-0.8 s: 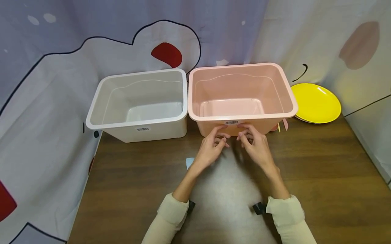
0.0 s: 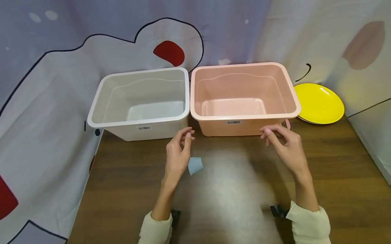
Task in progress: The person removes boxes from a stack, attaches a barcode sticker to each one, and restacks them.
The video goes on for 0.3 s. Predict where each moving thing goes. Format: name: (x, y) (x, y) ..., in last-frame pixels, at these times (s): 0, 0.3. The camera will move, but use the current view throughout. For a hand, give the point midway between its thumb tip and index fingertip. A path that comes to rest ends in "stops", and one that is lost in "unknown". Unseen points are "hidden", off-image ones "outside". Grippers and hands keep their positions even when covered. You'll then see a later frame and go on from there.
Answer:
left hand: (191, 131) (186, 122)
right hand: (261, 130) (293, 104)

